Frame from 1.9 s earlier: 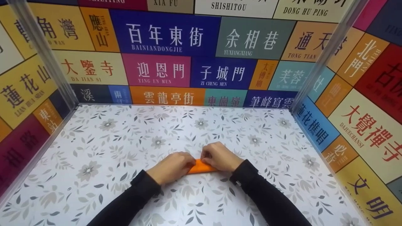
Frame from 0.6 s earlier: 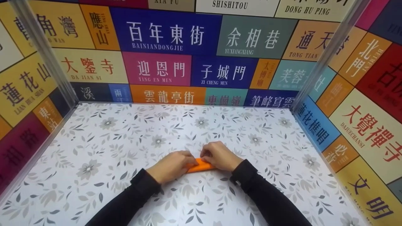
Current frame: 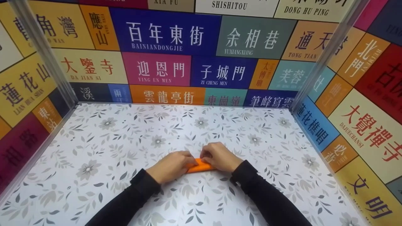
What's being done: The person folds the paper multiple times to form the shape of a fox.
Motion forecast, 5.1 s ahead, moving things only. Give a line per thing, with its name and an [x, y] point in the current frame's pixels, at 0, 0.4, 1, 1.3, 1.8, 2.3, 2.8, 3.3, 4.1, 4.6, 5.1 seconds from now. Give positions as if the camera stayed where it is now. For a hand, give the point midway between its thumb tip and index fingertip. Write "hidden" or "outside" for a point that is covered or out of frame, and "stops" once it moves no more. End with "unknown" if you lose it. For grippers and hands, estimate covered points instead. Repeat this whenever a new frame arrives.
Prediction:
left hand: [200, 164] [200, 164] [199, 163] [203, 163] [203, 165] [204, 166] [201, 168] [192, 171] [194, 164] [200, 168] [201, 168]

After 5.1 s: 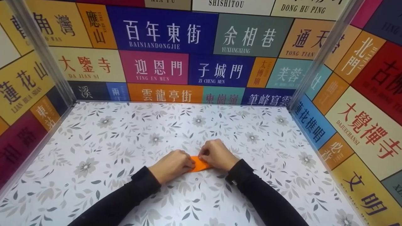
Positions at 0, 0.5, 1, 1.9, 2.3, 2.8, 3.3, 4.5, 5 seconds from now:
right hand: [204, 154] [206, 153] [202, 165] [203, 166] [208, 165] [211, 165] [211, 165] [227, 163] [226, 162]

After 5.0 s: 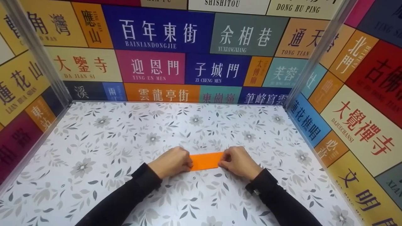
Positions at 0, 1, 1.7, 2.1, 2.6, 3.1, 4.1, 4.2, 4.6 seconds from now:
left hand: [195, 165] [195, 165] [196, 163] [197, 155] [198, 152] [199, 152] stops
right hand: [223, 161] [210, 158] stops

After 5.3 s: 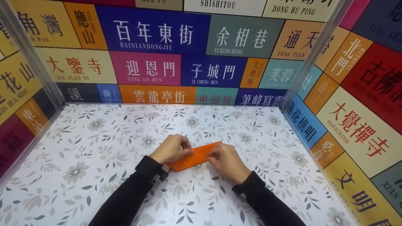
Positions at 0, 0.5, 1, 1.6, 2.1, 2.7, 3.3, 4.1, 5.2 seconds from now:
orange origami paper: [193, 157] [197, 145] [199, 140] [202, 140] [204, 141] [204, 142] [200, 136] [201, 135] [196, 131]
left hand: [196, 149] [197, 139] [199, 134] [203, 136] [204, 139] [205, 140] [201, 135] [201, 136] [197, 131]
right hand: [211, 155] [215, 148] [215, 142] [215, 140] [217, 138] [215, 139] [211, 127] [213, 123] [207, 130]

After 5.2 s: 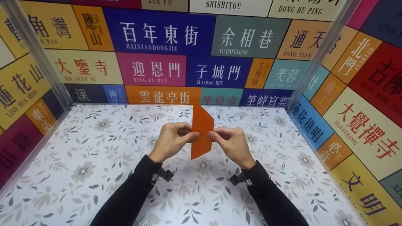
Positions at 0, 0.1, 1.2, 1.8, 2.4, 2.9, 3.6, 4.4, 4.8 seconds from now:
orange origami paper: [202, 131] [201, 131] [195, 128] [194, 131] [192, 141] [194, 150] [198, 163] stops
left hand: [202, 132] [202, 131] [195, 126] [196, 128] [196, 135] [199, 144] [203, 155] [201, 154] [196, 159]
right hand: [212, 130] [211, 131] [207, 141] [213, 134] [219, 129] [220, 130] [218, 148] [217, 155] [217, 155]

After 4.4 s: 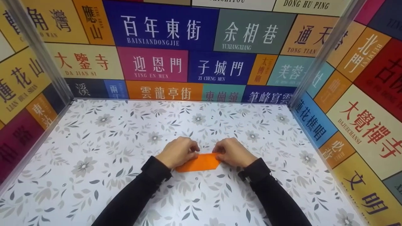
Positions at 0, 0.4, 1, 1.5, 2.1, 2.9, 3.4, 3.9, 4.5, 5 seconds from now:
left hand: [202, 150] [197, 156] [200, 165] stops
right hand: [218, 152] [218, 152] [220, 152] [225, 152] [226, 150] [224, 156] [220, 161] [216, 165] [212, 170] [210, 176]

